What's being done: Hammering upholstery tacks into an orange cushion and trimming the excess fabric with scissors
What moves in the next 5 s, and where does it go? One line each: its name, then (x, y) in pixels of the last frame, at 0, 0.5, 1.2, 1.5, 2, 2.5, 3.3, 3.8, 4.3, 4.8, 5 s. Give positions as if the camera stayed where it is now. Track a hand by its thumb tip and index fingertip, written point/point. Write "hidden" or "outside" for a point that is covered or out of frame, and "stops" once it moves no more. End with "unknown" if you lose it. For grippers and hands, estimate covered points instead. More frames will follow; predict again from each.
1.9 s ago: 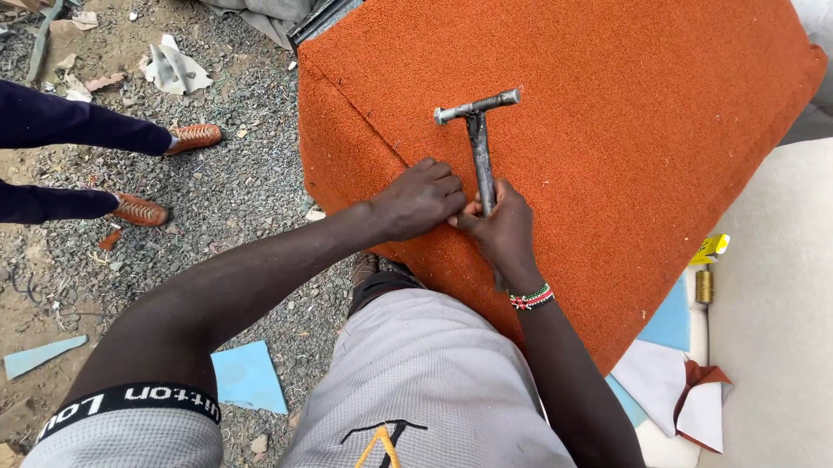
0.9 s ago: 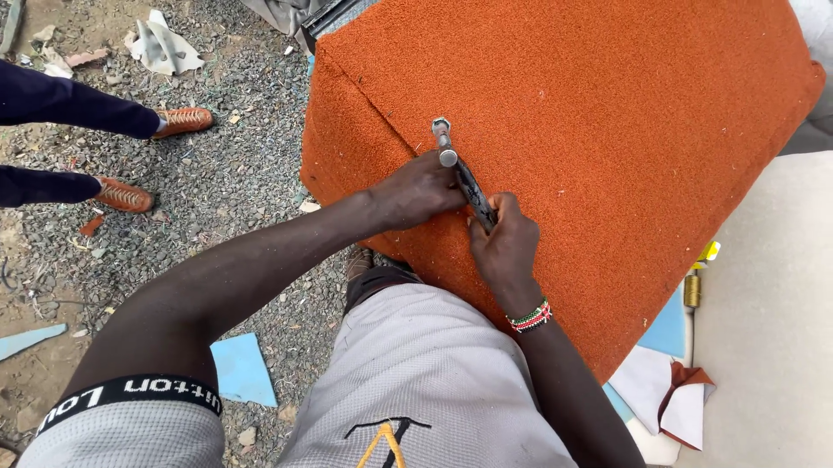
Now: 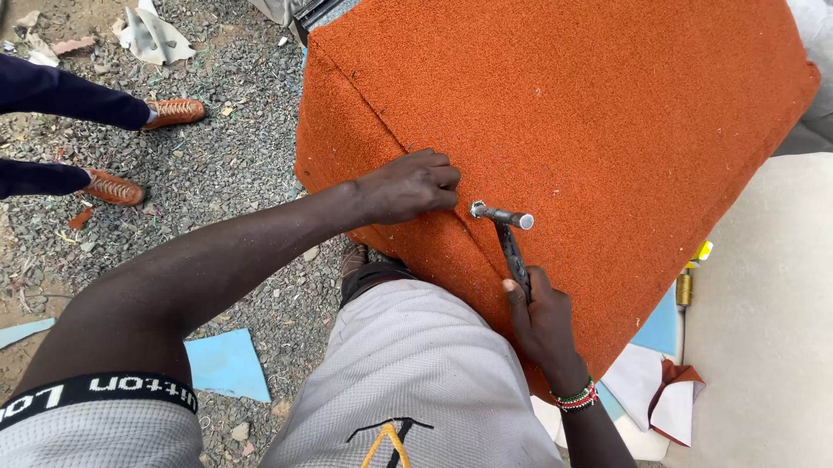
metal T-shaped hammer: (512, 255) (495, 264) (518, 261) (513, 260) (445, 141) (485, 151) (469, 153) (485, 162) (496, 247) (502, 247) (476, 230)
left hand: (453, 199)/(453, 205) (449, 201)/(452, 208) (450, 195)/(440, 205) (436, 196)/(443, 204) (434, 184)/(433, 175) (438, 183)/(435, 181) (432, 169)/(431, 172) (424, 166)/(427, 173) (422, 176)/(413, 174) (426, 176)/(419, 178) (419, 171)/(420, 165)
right hand: (511, 279)/(516, 285) (493, 282)/(502, 290) (512, 283)/(519, 288) (509, 278)/(513, 281) (446, 183)/(458, 170) (444, 197)/(466, 183) (452, 195)/(463, 177) (467, 191)/(485, 186) (484, 271)/(497, 261) (491, 269)/(501, 270) (468, 259)/(479, 258)

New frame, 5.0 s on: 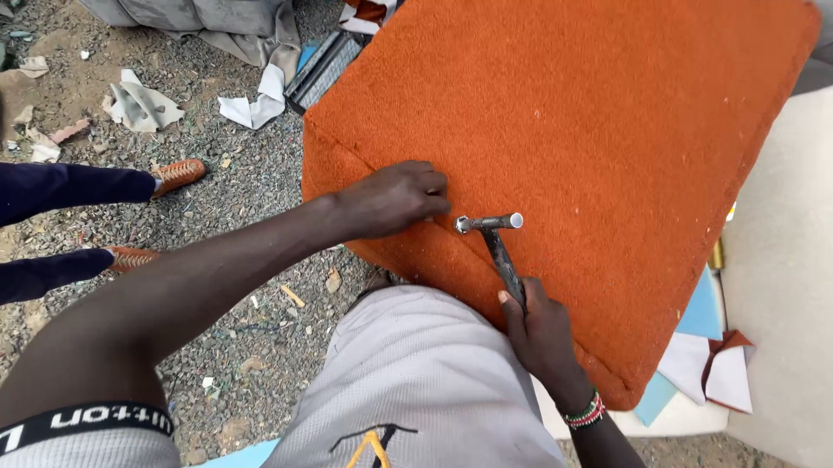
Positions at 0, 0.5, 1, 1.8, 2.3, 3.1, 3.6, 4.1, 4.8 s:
metal T-shaped hammer: (504, 263) (433, 150) (465, 155) (449, 154) (477, 164) (426, 175) (433, 175) (485, 208) (474, 239)
left hand: (437, 218)/(436, 213) (423, 210)/(421, 192) (433, 194)/(423, 189) (415, 185)/(416, 190) (410, 189)/(409, 196) (412, 187)/(408, 193) (414, 181)/(415, 188) (414, 190)/(415, 192) (408, 198)/(399, 194)
right hand: (502, 294)/(512, 289) (437, 196)/(443, 182) (438, 204)/(454, 189) (433, 201)/(440, 187) (458, 206)/(470, 201) (429, 206)/(444, 195) (436, 203)/(444, 197) (488, 239)/(487, 239) (478, 265)/(486, 266)

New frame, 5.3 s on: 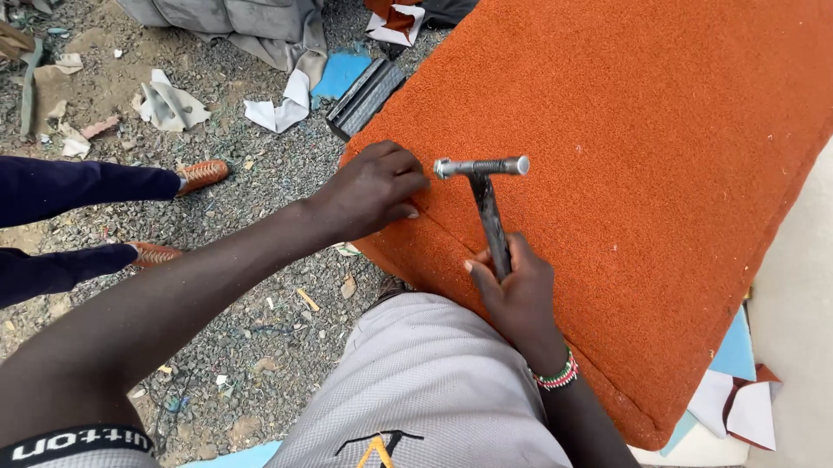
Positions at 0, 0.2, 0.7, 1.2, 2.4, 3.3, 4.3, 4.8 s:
metal T-shaped hammer: (491, 220) (443, 162) (464, 154) (460, 160) (443, 157) (478, 184) (495, 238) (416, 135)
left hand: (419, 219)/(424, 186) (424, 212)/(426, 186) (436, 199)/(423, 201) (433, 197)/(428, 197) (424, 184)/(417, 189) (411, 191)/(411, 195) (369, 165)/(402, 164) (391, 174)/(393, 165)
right hand: (473, 258)/(488, 251) (433, 208)/(452, 192) (457, 199)/(464, 188) (446, 209)/(450, 200) (449, 206)/(451, 192) (473, 223)/(483, 223) (497, 272)/(504, 283) (400, 189)/(416, 179)

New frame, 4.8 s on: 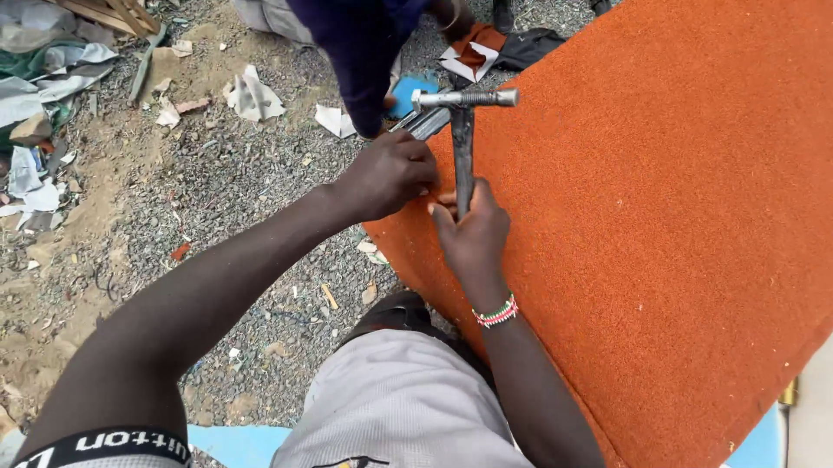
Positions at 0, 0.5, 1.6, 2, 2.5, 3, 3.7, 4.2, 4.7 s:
metal T-shaped hammer: (463, 160) (486, 156) (491, 164) (459, 180) (520, 197) (529, 252) (557, 344) (591, 459) (569, 445)
left hand: (433, 190)/(437, 183) (447, 199)/(452, 189) (451, 196)/(449, 192) (451, 186)/(442, 186) (451, 202)/(437, 207) (429, 211)/(424, 202) (425, 199)/(421, 191) (417, 196)/(407, 188) (418, 203)/(404, 198)
right hand: (439, 205)/(455, 199) (457, 196)/(469, 193) (464, 201)/(478, 190) (453, 214)/(460, 203) (475, 217)/(489, 213) (483, 264)/(497, 262) (512, 346)/(525, 349) (549, 438)/(564, 447) (527, 427)/(540, 434)

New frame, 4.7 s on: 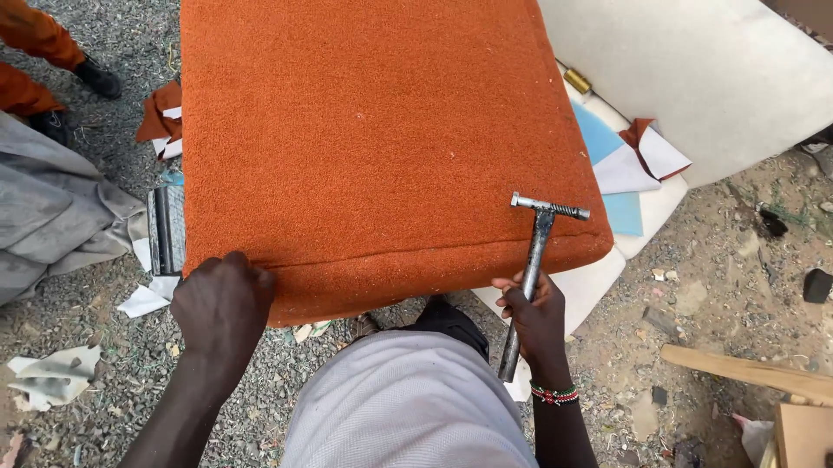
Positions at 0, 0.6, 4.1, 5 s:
metal T-shaped hammer: (534, 264) (571, 264) (601, 157) hidden
left hand: (258, 277)/(245, 288) (339, 292)/(352, 290) unknown
right hand: (505, 289)/(516, 281) (539, 290)/(541, 285) (321, 323)/(280, 265) (322, 286)/(294, 224)

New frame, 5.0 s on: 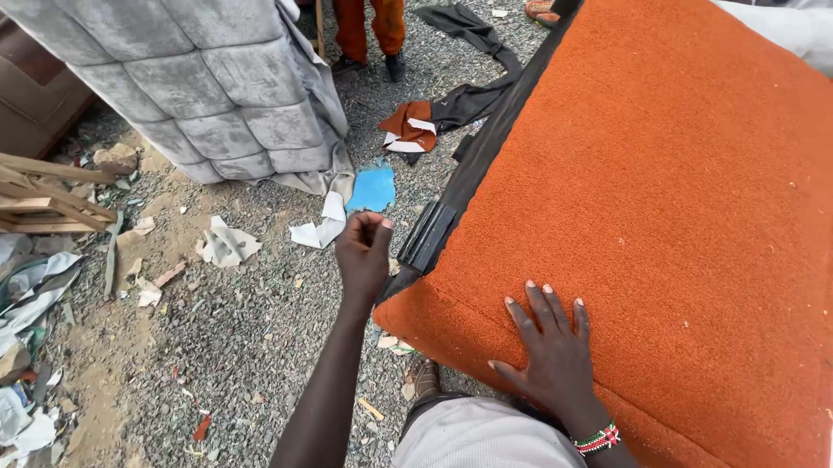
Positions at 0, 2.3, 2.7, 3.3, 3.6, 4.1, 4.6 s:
large black-handled scissors: hidden (380, 263) (357, 294) (440, 423) (480, 448) outside outside
left hand: (387, 224)/(384, 224) (377, 270)/(374, 279) (375, 320)/(381, 330) outside outside (476, 356)/(489, 340) (606, 370)/(605, 354)
right hand: (491, 361)/(510, 300) (477, 213)/(485, 207) (403, 259)/(413, 258) (438, 421)/(489, 390) outside/(447, 385) outside (707, 462)/outside

